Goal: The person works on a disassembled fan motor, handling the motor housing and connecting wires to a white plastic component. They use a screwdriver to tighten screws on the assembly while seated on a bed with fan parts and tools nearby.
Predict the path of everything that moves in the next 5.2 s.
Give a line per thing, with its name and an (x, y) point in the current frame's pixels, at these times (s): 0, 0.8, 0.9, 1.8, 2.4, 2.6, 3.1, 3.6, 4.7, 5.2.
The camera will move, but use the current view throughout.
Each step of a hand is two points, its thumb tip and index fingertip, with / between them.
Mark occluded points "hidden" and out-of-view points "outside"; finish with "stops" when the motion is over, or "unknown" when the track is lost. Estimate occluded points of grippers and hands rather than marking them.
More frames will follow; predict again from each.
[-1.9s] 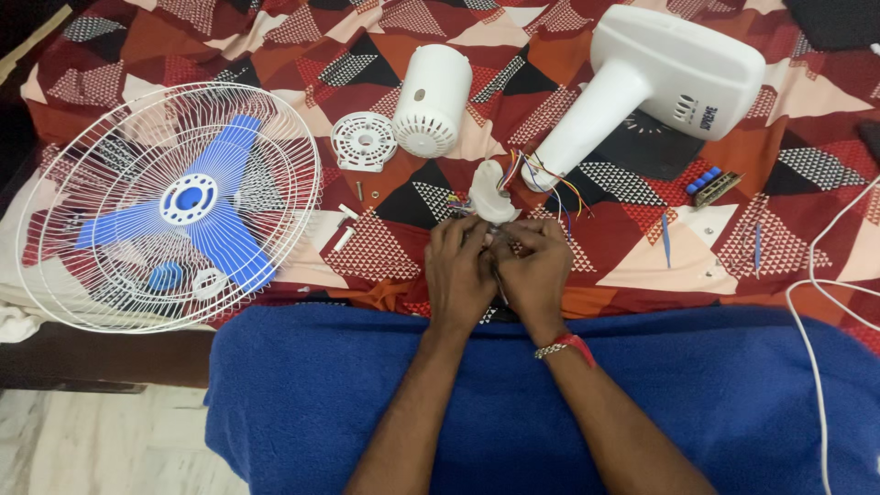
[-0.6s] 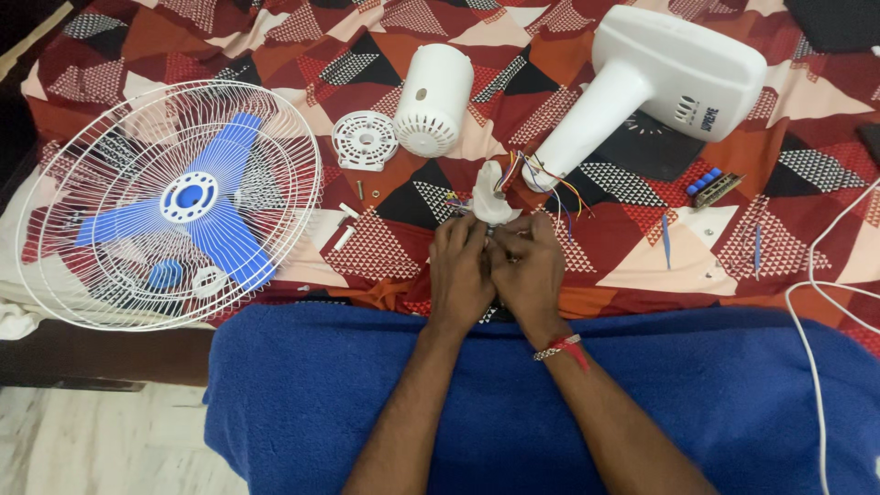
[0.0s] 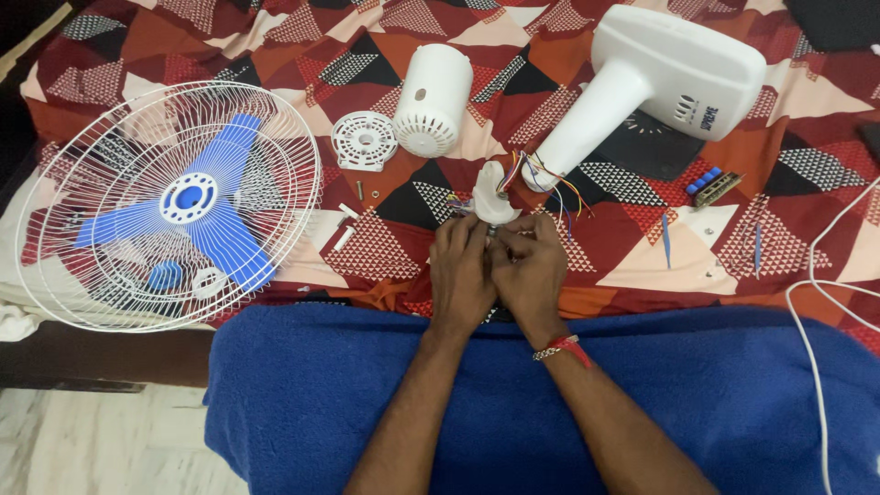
left hand: (491, 248)/(486, 218) (489, 248)/(485, 219) (487, 248)/(485, 217) (485, 247)/(484, 215) (488, 248)/(486, 218) (490, 244)/(488, 217) (490, 247)/(489, 218) (490, 252)/(489, 222) (491, 254)/(482, 222) (501, 256)/(461, 213)

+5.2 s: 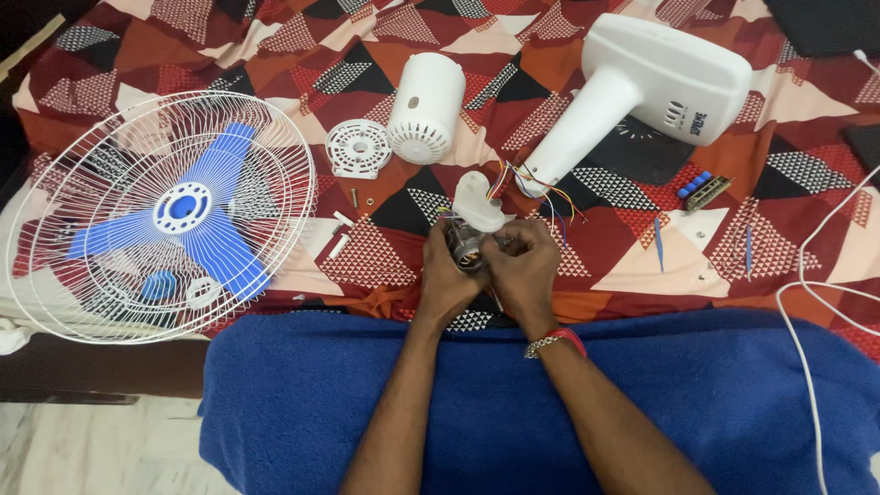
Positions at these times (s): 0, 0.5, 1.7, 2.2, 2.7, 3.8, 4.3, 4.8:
left hand: (495, 261)/(454, 218) (498, 264)/(449, 228) (493, 249)/(486, 214) (495, 250)/(485, 217) (491, 247)/(483, 217) (492, 252)/(479, 218) (486, 251)/(476, 226) (489, 248)/(476, 228)

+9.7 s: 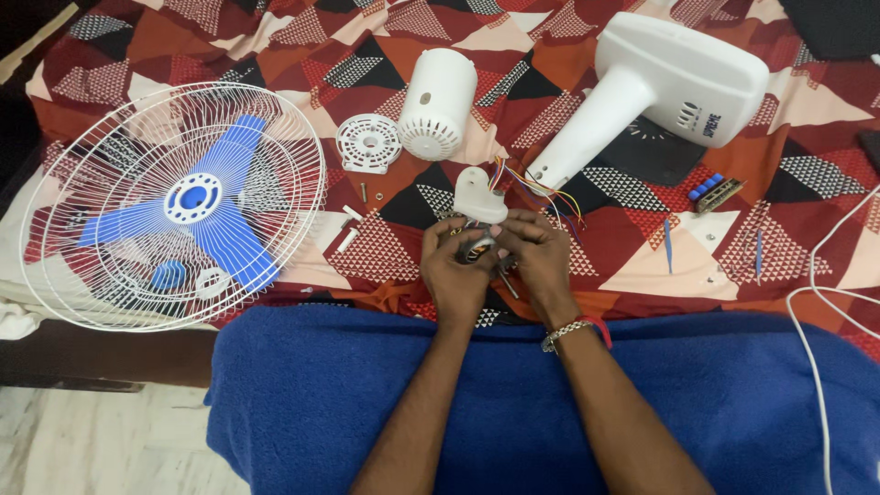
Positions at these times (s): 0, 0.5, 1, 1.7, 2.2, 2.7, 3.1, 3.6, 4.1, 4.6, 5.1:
fan motor with white plastic bracket and wires: (480, 237) (478, 240) (478, 241) (481, 242) (484, 239) (483, 241) (491, 251) (487, 249) (493, 245) (488, 235) (515, 234)
left hand: (503, 254)/(483, 235) (501, 253)/(479, 232) (500, 255)/(478, 231) (500, 259)/(480, 226) (503, 261)/(485, 228) (506, 268)/(476, 243) (449, 246)/(448, 243) (458, 251)/(457, 243) (456, 242)/(444, 234) (474, 246)/(469, 226) (454, 258)/(467, 242)
right hand: (494, 233)/(495, 224) (496, 236)/(490, 224) (498, 234)/(489, 227) (494, 239)/(493, 232) (498, 240)/(502, 240) (493, 235)/(513, 221) (506, 229)/(535, 220) (465, 253)/(487, 248) (477, 253)/(498, 236) (480, 265)/(500, 217) (531, 238)/(525, 210)

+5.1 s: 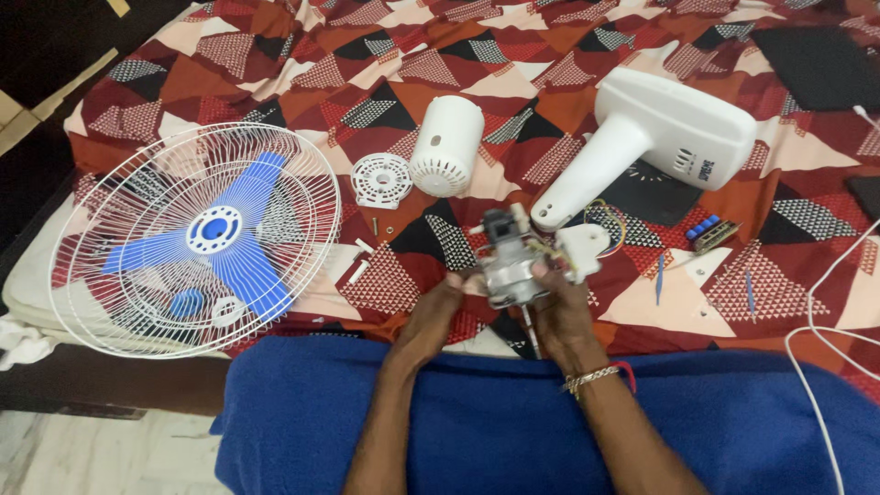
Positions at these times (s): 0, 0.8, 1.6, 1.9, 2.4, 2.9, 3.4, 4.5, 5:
fan motor with white plastic bracket and wires: (520, 264) (526, 257) (509, 287) (506, 285) (495, 287) (497, 288) (495, 284) (491, 288) (487, 289)
left hand: (461, 285)/(474, 270) (477, 355)/(472, 335) (519, 326)/(488, 267) (512, 315)/(489, 271) (491, 306)/(473, 260) (476, 309)/(470, 268) (474, 311)/(466, 254) (465, 307)/(434, 284) (454, 293)/(451, 270)
right hand: (535, 268)/(529, 242) (538, 266)/(547, 235) (519, 306)/(511, 261) (520, 296)/(504, 256) (509, 286)/(503, 258) (525, 267)/(552, 239) (490, 320)/(476, 301) (489, 340)/(490, 338) (478, 351)/(469, 278)

